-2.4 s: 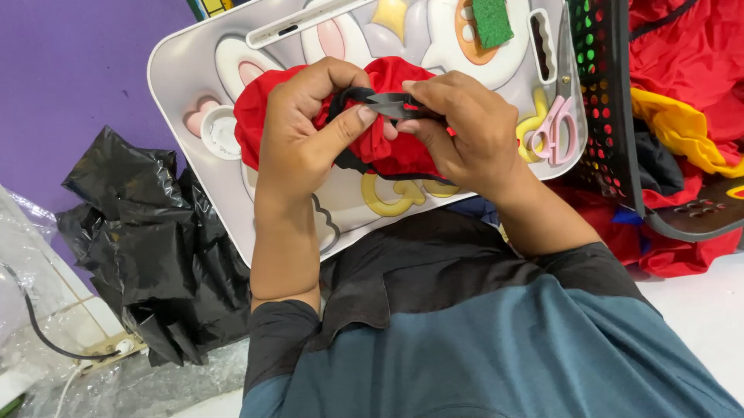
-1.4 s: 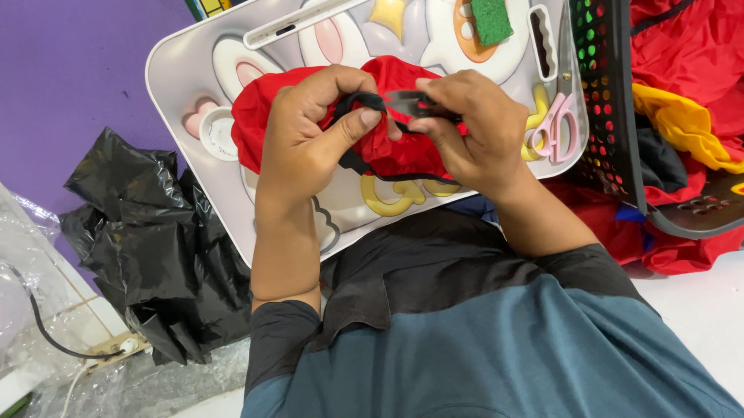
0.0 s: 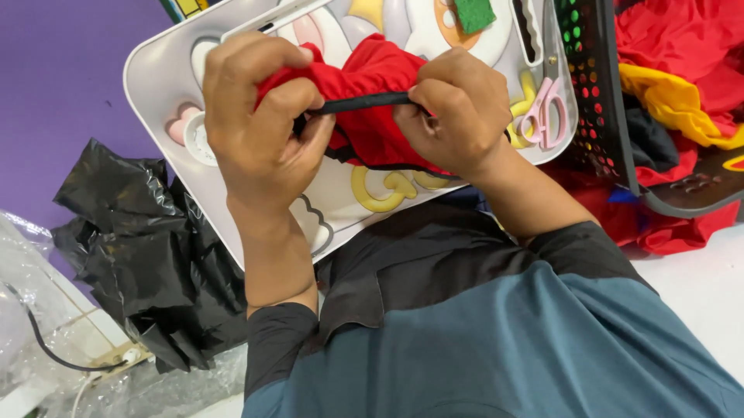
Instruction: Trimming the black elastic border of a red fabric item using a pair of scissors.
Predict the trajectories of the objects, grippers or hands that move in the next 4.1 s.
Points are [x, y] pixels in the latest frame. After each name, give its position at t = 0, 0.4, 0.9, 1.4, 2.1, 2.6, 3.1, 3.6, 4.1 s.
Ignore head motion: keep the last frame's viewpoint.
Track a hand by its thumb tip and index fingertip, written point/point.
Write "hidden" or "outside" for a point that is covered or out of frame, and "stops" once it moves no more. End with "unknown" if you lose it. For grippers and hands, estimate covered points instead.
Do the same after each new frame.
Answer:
red fabric item with black trim: [363, 104] [343, 94] [327, 119] [326, 79] [317, 92] [323, 114] [317, 112] [340, 141] [340, 142]
left hand: [301, 79]/[308, 99] [330, 96]/[308, 88] [283, 108]/[290, 100] [323, 104]/[282, 95] [299, 78]/[287, 53] [227, 100]/[250, 73] [219, 116]/[240, 90] [225, 109]/[261, 123] [221, 105]/[252, 124]
right hand: [424, 81]/[419, 91] [410, 56]/[425, 73] [342, 92]/[341, 76] [380, 30]/[376, 13] [363, 59]/[353, 46] [366, 74]/[389, 50] [371, 85]/[387, 70] [381, 78]/[370, 90] [381, 78]/[370, 89]

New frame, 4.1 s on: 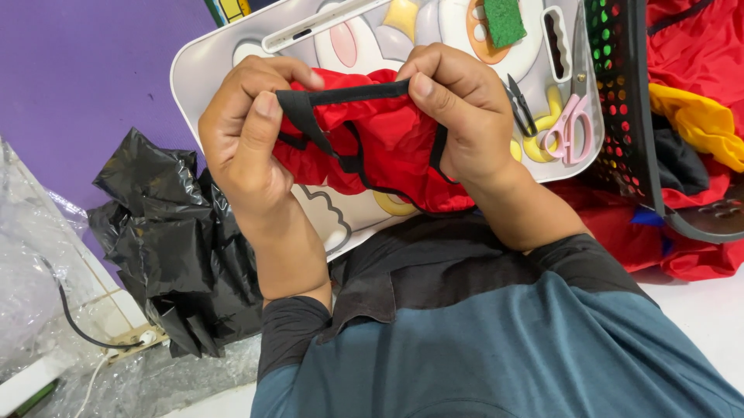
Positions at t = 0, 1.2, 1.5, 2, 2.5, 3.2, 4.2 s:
red fabric item with black trim: [372, 137] [373, 152] [374, 147] [381, 143] [407, 141] [379, 130] [312, 119]
pink-handled scissors: [575, 101] [575, 101] [575, 101] [575, 101] [575, 101] [579, 90] [621, 39]
left hand: [269, 93]/[293, 115] [352, 101]/[348, 107] [351, 93]/[353, 90] [372, 93]/[339, 70] [381, 85]/[356, 87] [332, 71]/[311, 73] [310, 68]/[297, 81]
right hand: [417, 78]/[404, 90] [361, 91]/[360, 91] [397, 76]/[375, 74] [390, 85]/[385, 72] [388, 96]/[379, 80] [570, 129]/[590, 126] [575, 113]/[588, 88]

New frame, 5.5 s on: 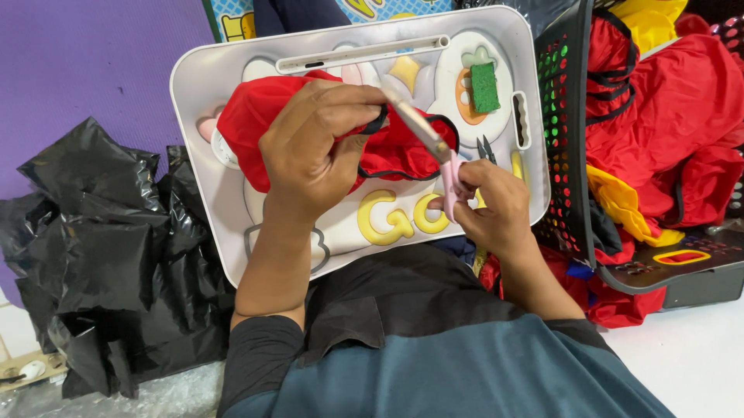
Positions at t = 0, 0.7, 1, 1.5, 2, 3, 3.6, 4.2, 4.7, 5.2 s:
red fabric item with black trim: [337, 130] [339, 129] [348, 138] [364, 145] [386, 156] [384, 171] [381, 171] [382, 184] [380, 185] [369, 172]
pink-handled scissors: [443, 154] [438, 159] [452, 155] [447, 156] [465, 155] [456, 165] [466, 164] [448, 169] [448, 167] [456, 155]
left hand: [349, 117]/[373, 115] [355, 107]/[369, 124] [352, 112]/[372, 116] [381, 112]/[374, 114] [383, 118]/[360, 106] [379, 132]/[367, 121] [375, 126]/[368, 116] [377, 141]/[376, 130] [373, 136]/[373, 127] [376, 122]/[374, 115]
right hand: [429, 196]/[460, 186] [419, 206]/[456, 189] [427, 208]/[453, 186] [424, 199]/[452, 187] [445, 213]/[472, 177] [449, 211]/[477, 185] [450, 218]/[474, 184] [439, 204]/[470, 194] [447, 199]/[471, 190] [446, 191]/[479, 179]

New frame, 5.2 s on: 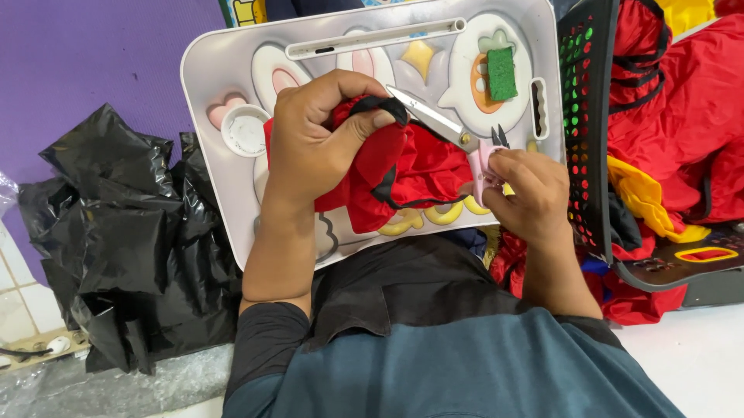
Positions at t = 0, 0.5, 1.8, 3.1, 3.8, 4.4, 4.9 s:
red fabric item with black trim: [378, 160] [433, 134] [416, 131] [411, 141] [415, 143] [423, 135] [417, 136]
pink-handled scissors: [468, 143] [597, 127] [584, 124] [584, 124] [584, 124] [541, 138] [544, 138]
left hand: [386, 108]/[384, 100] [393, 103]/[378, 98] [402, 120]/[398, 154] [424, 130]/[416, 108] [407, 107]/[410, 97] [401, 96]/[390, 92] [397, 95]/[388, 88]
right hand: [458, 180]/[493, 168] [571, 169]/[583, 164] [517, 136]/[529, 139] [421, 128]/[433, 123] [428, 129]/[419, 111] [537, 168]/[552, 165] [541, 181]/[554, 178]

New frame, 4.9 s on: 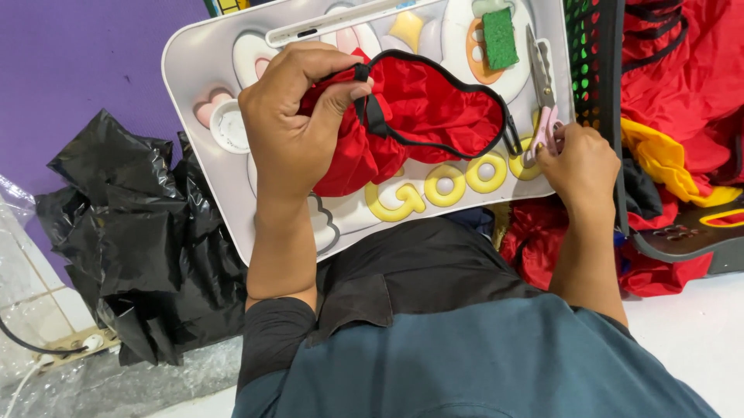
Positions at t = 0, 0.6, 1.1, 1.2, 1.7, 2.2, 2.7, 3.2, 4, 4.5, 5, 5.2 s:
red fabric item with black trim: [393, 118] [390, 130] [387, 134] [387, 135] [387, 137] [387, 137] [386, 138] [386, 131] [396, 123] [398, 135] stops
pink-handled scissors: [546, 104] [590, 93] [428, 132] [423, 132] [423, 130] [424, 130] [429, 131] [446, 136] [483, 123] [425, 135] stops
left hand: [365, 75]/[356, 68] [355, 80]/[350, 82] [361, 89]/[360, 84] [359, 90]/[358, 84] [361, 94]/[360, 89] [363, 97]/[355, 94] [364, 96]/[362, 86] [363, 92]/[363, 91] [367, 89]/[368, 86] [358, 93]/[356, 82] [356, 94]/[351, 85] [358, 94]/[352, 87]
right hand: [546, 151]/[561, 147] [525, 145]/[552, 119] [423, 199]/[439, 154] [421, 199]/[440, 150] [419, 193]/[440, 155] [418, 187]/[443, 160] [422, 189]/[435, 160] [452, 199]/[466, 162] [471, 189]/[483, 149] [420, 190]/[442, 163] [417, 190]/[438, 164] [416, 191]/[435, 167]

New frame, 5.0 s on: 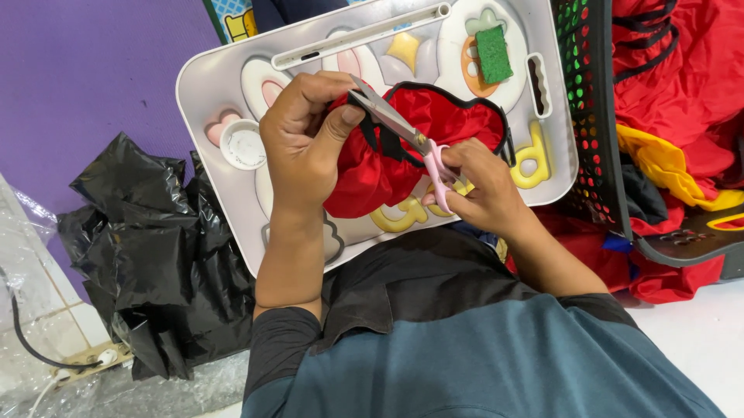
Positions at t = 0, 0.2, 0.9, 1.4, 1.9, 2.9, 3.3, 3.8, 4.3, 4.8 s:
red fabric item with black trim: [398, 142] [399, 141] [399, 143] [420, 129] [369, 144] [276, 149] [315, 156] [357, 141] [363, 137] [372, 134]
pink-handled scissors: [423, 144] [423, 146] [427, 142] [564, 107] [554, 122] stops
left hand: [358, 104]/[353, 96] [359, 104]/[353, 97] [361, 105]/[360, 101] [362, 130]/[360, 103] [301, 143]/[314, 118] [236, 148]/[225, 130] [269, 143]/[257, 132] [312, 116]/[307, 145] [305, 113]/[306, 143] [347, 131]/[334, 147]
right hand: [421, 197]/[440, 170] [420, 197]/[438, 173] [421, 195]/[445, 170] [539, 137]/[572, 127] [560, 158]/[573, 156] [315, 111]/[328, 71] [336, 201]/[350, 167] [405, 107]/[400, 115] [419, 102]/[417, 100] [382, 128]/[383, 119]

